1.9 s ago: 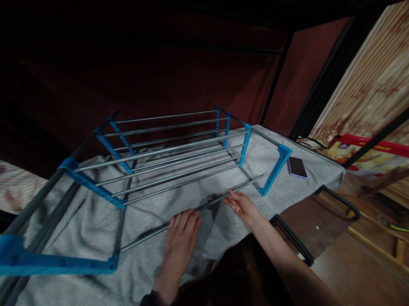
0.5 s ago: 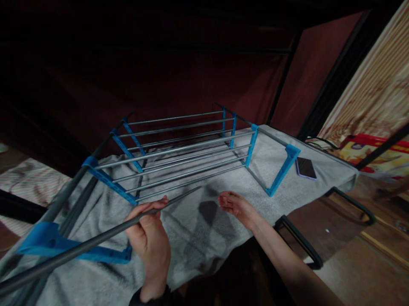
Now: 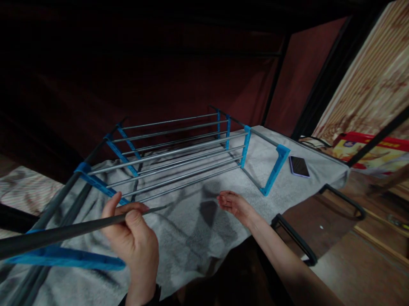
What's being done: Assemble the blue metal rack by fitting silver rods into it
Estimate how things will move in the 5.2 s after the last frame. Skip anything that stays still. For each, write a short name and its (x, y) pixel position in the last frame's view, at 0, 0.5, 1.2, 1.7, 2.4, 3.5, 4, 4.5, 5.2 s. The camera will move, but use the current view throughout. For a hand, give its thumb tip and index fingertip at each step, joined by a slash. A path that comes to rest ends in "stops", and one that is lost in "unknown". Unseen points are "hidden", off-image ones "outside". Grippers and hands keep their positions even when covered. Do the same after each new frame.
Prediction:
silver metal rod: (105, 223) (192, 167) (199, 196) (197, 204) (198, 209) (194, 216) stops
left hand: (132, 210)/(115, 195) (173, 199)/(168, 181) (180, 211)/(186, 199) (176, 217)/(183, 206) (169, 226)/(172, 223) (168, 231)/(175, 225) (164, 230)/(168, 226) (161, 231)/(164, 227) (162, 230)/(164, 230)
right hand: (222, 196)/(222, 195) (228, 193)/(227, 190) (233, 186)/(232, 183) (235, 184)/(234, 183) (239, 187)/(239, 186) (239, 197)/(241, 194) stops

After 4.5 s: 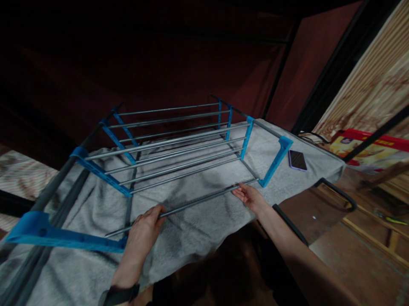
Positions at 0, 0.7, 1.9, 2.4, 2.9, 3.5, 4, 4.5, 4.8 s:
left hand: (162, 217)/(164, 214) (163, 216)/(164, 216) (176, 217)/(177, 215) (184, 217)/(186, 216) stops

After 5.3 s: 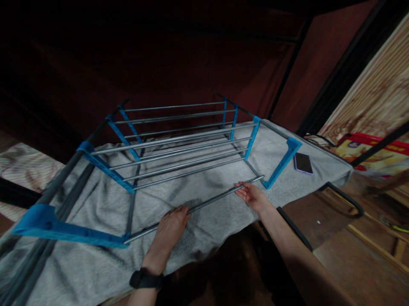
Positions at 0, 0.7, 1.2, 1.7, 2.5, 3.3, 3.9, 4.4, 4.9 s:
left hand: (187, 216)/(189, 215) (187, 214)/(188, 211) (188, 214)/(190, 209) (189, 215)/(191, 210) (189, 215)/(191, 210) (188, 214)/(191, 206) (193, 214)/(195, 209) stops
right hand: (242, 186)/(241, 183) (244, 185)/(243, 182) (244, 185)/(243, 183) (242, 186)/(242, 183) (242, 186)/(242, 183) (249, 183)/(249, 180) stops

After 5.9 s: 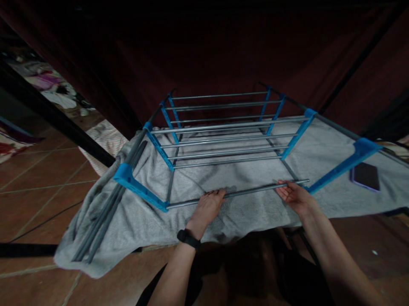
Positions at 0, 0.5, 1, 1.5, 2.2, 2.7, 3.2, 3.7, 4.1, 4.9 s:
silver metal rod: (233, 194) (232, 194) (232, 194) (233, 195) (229, 187) (218, 183) (220, 185) (226, 188) (231, 188) (232, 191)
left hand: (222, 201)/(225, 196) (221, 201)/(225, 198) (222, 201)/(225, 199) (219, 200)/(227, 199) (214, 192)/(221, 187) (198, 187)/(205, 183) (198, 187)/(206, 183) (204, 191)/(212, 186) (207, 192)/(215, 187) (209, 194)/(218, 190)
right hand: (285, 185)/(285, 182) (285, 185)/(285, 182) (285, 185)/(287, 183) (284, 186)/(285, 183) (284, 183)/(284, 179) (283, 182)/(285, 178) (284, 183)/(284, 181) (287, 187)/(287, 185) (291, 188)/(291, 186) (292, 189)/(293, 187)

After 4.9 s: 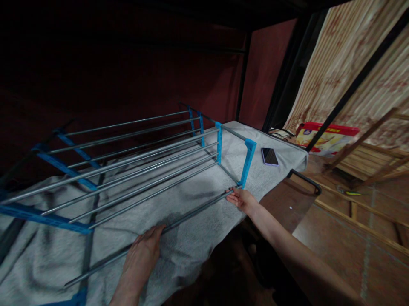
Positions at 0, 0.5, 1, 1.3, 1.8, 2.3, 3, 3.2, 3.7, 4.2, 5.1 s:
silver metal rod: (179, 221) (180, 222) (181, 222) (182, 223) (184, 222) (183, 223) (179, 229) (182, 226) (174, 225) (173, 228) (177, 228)
left hand: (152, 240)/(164, 227) (155, 239)/(166, 230) (159, 238)/(168, 229) (163, 238)/(168, 232) (165, 238)/(170, 233) (166, 238)/(171, 235) (166, 245)/(175, 233) (167, 244)/(175, 232) (100, 271)/(107, 263) (44, 302)/(43, 296) (62, 291)/(58, 295)
right hand: (232, 190)/(231, 188) (232, 189)/(231, 188) (232, 190)/(231, 189) (237, 190)/(235, 194) (249, 189)/(242, 187) (247, 188)/(244, 186) (239, 193)/(237, 194) (211, 217)/(203, 210) (210, 212)/(200, 209) (209, 214)/(200, 211) (215, 214)/(202, 212)

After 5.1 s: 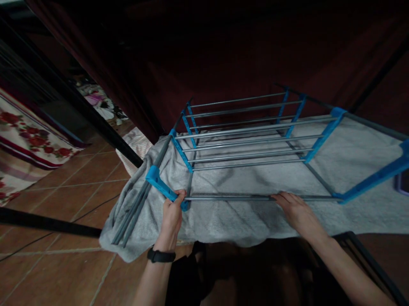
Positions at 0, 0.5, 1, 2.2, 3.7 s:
left hand: (186, 192)/(183, 193) (189, 199)/(187, 198) (190, 201)/(188, 198) (231, 213)/(236, 202) (225, 209)/(232, 208)

